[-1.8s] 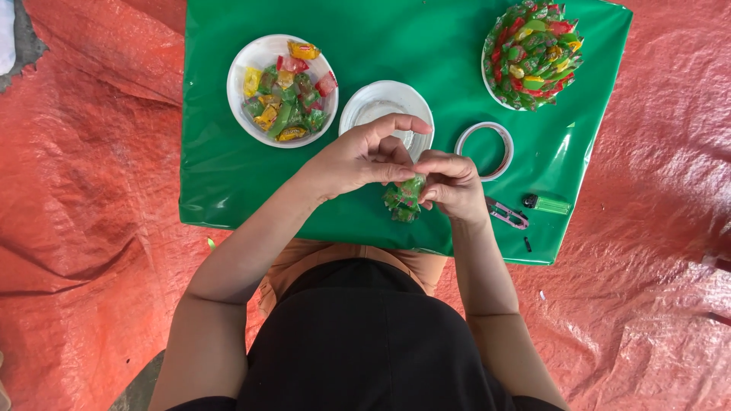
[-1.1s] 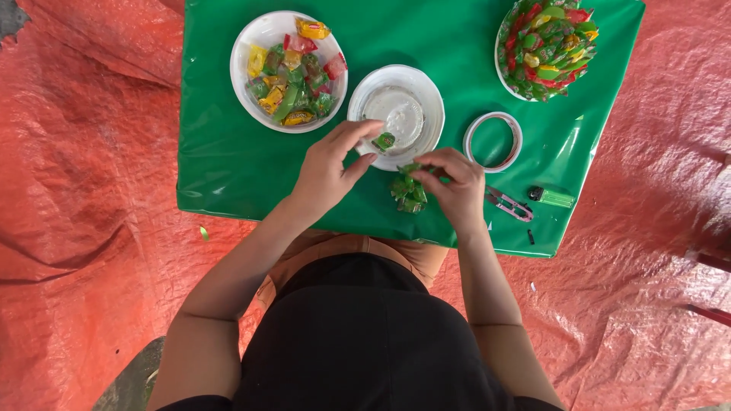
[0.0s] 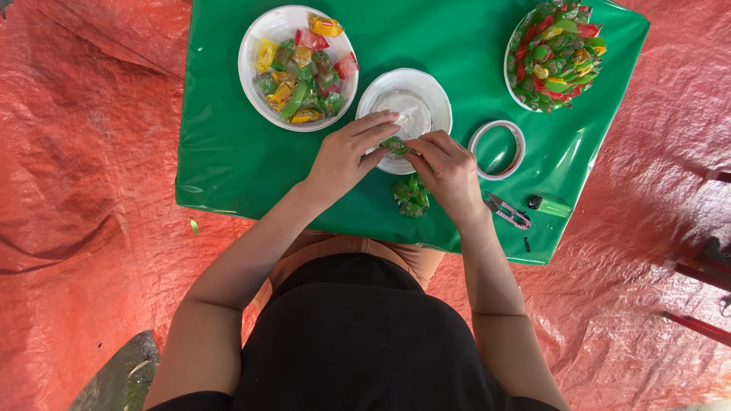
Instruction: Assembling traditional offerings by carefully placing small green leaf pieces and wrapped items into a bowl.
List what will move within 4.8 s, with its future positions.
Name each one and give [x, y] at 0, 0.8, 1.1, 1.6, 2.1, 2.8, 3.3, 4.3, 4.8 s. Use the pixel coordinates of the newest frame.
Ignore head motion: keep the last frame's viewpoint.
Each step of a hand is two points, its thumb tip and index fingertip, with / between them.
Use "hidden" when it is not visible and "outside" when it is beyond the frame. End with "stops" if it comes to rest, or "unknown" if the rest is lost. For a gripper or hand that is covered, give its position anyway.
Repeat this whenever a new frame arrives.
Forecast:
white bowl with upturned clear cup: [403, 120] [405, 118] [406, 118] [407, 117] [408, 117] [409, 115] [446, 85] [400, 132] [400, 141]
green wrapped candy: [401, 150] [408, 148] [408, 146] [408, 146] [409, 148] [413, 147] [434, 76] [411, 111] [409, 117]
left hand: [391, 142]/[400, 124] [390, 145]/[403, 122] [391, 146]/[405, 120] [393, 143]/[403, 124] [397, 146]/[405, 115] [401, 146]/[408, 115] [391, 139]/[393, 111] [402, 122]/[406, 82] [397, 145]/[409, 104]
right hand: [407, 150]/[406, 142] [412, 152]/[421, 126] [408, 149]/[422, 128] [407, 150]/[419, 129] [407, 150]/[431, 108] [416, 146]/[438, 101] [426, 154]/[439, 130] [420, 157]/[430, 135] [430, 137]/[434, 121]

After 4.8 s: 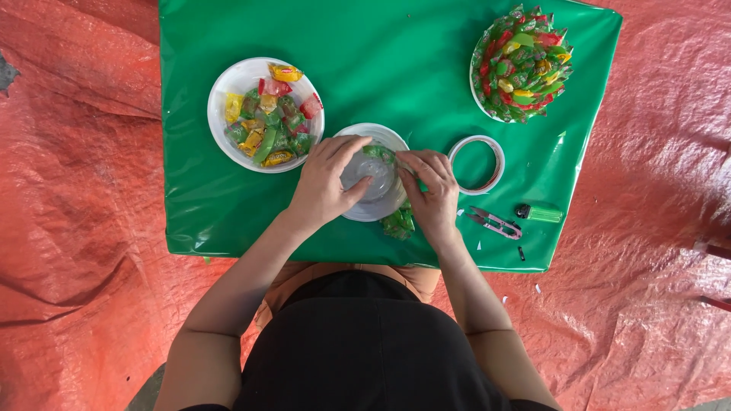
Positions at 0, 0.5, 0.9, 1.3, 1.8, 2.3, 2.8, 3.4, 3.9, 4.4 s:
white bowl with upturned clear cup: [369, 172] [368, 172] [370, 172] [369, 172] [370, 171] [369, 172] [369, 173] [368, 174] [370, 171] [366, 149]
green wrapped candy: [372, 151] [378, 154] [380, 154] [381, 153] [377, 149] [377, 150] [379, 153] [375, 152] [375, 149] [373, 126]
left hand: [368, 175]/[372, 138] [372, 173]/[377, 147] [370, 173]/[379, 147] [370, 174]/[381, 146] [370, 174]/[379, 148] [368, 173]/[379, 146] [367, 174]/[381, 146] [366, 176]/[376, 143] [385, 199]/[387, 153] [381, 183]/[377, 178]
right hand: [399, 165]/[399, 150] [391, 162]/[394, 154] [390, 168]/[400, 153] [388, 167]/[395, 156] [395, 160]/[391, 152] [395, 161]/[390, 152] [392, 164]/[389, 156] [392, 167]/[401, 145] [446, 175]/[453, 170] [493, 207]/[492, 212]

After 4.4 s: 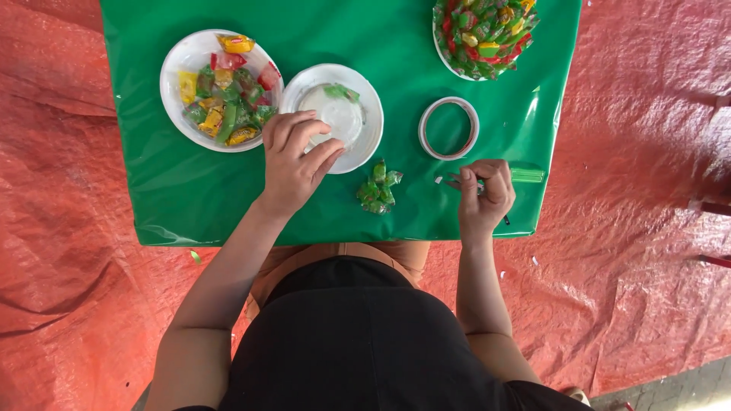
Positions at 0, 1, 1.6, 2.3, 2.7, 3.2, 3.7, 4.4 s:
roll of double-sided tape: [449, 128] [451, 128] [447, 152] [444, 146] [445, 147] [445, 150] [441, 135] [451, 172]
pink thread snips: [463, 183] [497, 179] [487, 199] [483, 190] [455, 172] [454, 171] [466, 177] [454, 173]
left hand: [345, 149]/[341, 144] [447, 154]/[468, 148] [437, 177]/[456, 162] [438, 174]/[453, 159] [438, 176]/[452, 162] [434, 177]/[452, 165] [438, 166]/[454, 161] [457, 160]/[456, 160]
right hand: [466, 166]/[466, 172] [514, 189]/[496, 183] [472, 183]/[497, 165] [464, 171]/[499, 148] [460, 180]/[456, 164] [454, 178]/[452, 165] [463, 184]/[468, 171] [447, 180]/[460, 162]

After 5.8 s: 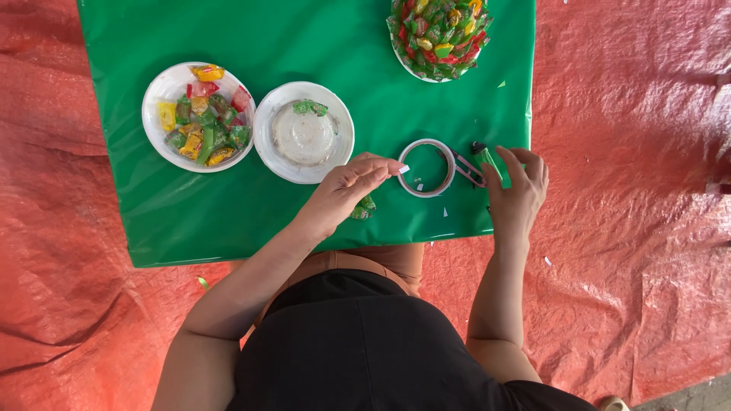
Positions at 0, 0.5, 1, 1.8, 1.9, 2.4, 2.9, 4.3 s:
small piece of white tape: [404, 169] [398, 173] [391, 199] [391, 186] [392, 184] [392, 177] [380, 169] hidden
green wrapped candy: hidden hidden hidden [371, 197] [377, 198] [358, 222] [350, 223] [345, 211]
left hand: [384, 171]/[403, 168] [375, 186]/[396, 173] [357, 201]/[354, 157] [322, 220]/[324, 204] [322, 220]/[324, 204] [348, 226]/[352, 219] [342, 229]/[342, 214] [337, 221]/[339, 209]
right hand: [484, 164]/[497, 149] [399, 175]/[407, 165] [395, 197]/[397, 194] [379, 204]/[398, 176] [385, 206]/[408, 175] [369, 228]/[398, 181] [356, 226]/[386, 172] [349, 212]/[349, 211]

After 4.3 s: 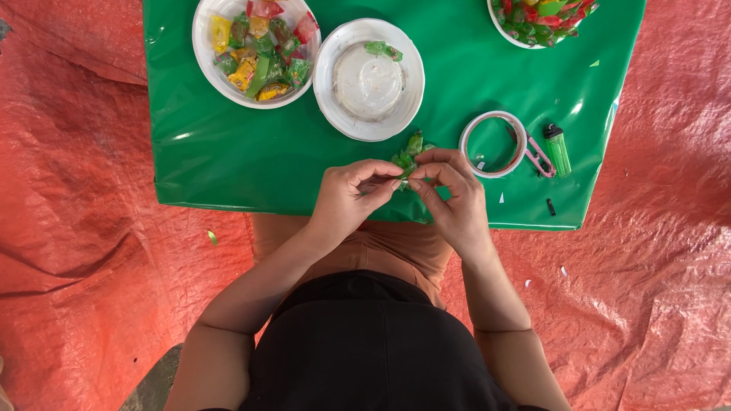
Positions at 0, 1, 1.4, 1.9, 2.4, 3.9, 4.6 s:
green wrapped candy: [407, 174] [414, 172] [411, 172] [400, 166] [399, 167] [403, 167] [430, 173]
left hand: [394, 184]/[400, 171] [402, 182]/[404, 169] [399, 180]/[398, 154] [393, 176]/[391, 156] [395, 179]/[394, 161] [394, 181]/[389, 156] [414, 183]/[413, 164]
right hand: [412, 176]/[413, 175] [412, 182]/[450, 167] [435, 171]/[455, 148] [406, 173]/[408, 172] [407, 175]/[407, 173] [418, 176]/[418, 178] [472, 188]/[467, 177]

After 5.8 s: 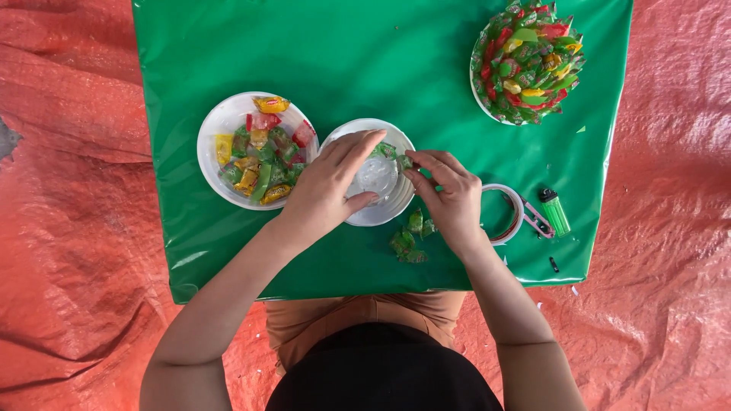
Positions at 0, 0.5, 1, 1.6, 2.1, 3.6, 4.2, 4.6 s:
white bowl with upturned clear cup: [369, 171] [366, 170] [366, 170] [370, 172] [378, 171] [401, 166] stops
green wrapped candy: [404, 163] [396, 160] [392, 158] [396, 158] [395, 148] [399, 139] stops
green wrapped candy: hidden hidden hidden hidden hidden [442, 242] [435, 258] [377, 242]
left hand: [375, 193]/[386, 131] [374, 192]/[383, 131] [376, 192]/[383, 137] [381, 191]/[375, 125] [381, 194]/[355, 124] [441, 261]/[437, 242] [432, 266]/[436, 259] [362, 232]/[364, 229]
right hand: [407, 171]/[411, 154] [399, 166]/[401, 152] [402, 166]/[401, 144] [410, 163]/[410, 143] [401, 176]/[426, 129] [442, 255]/[454, 235] [452, 254]/[448, 251] [534, 227]/[545, 210]

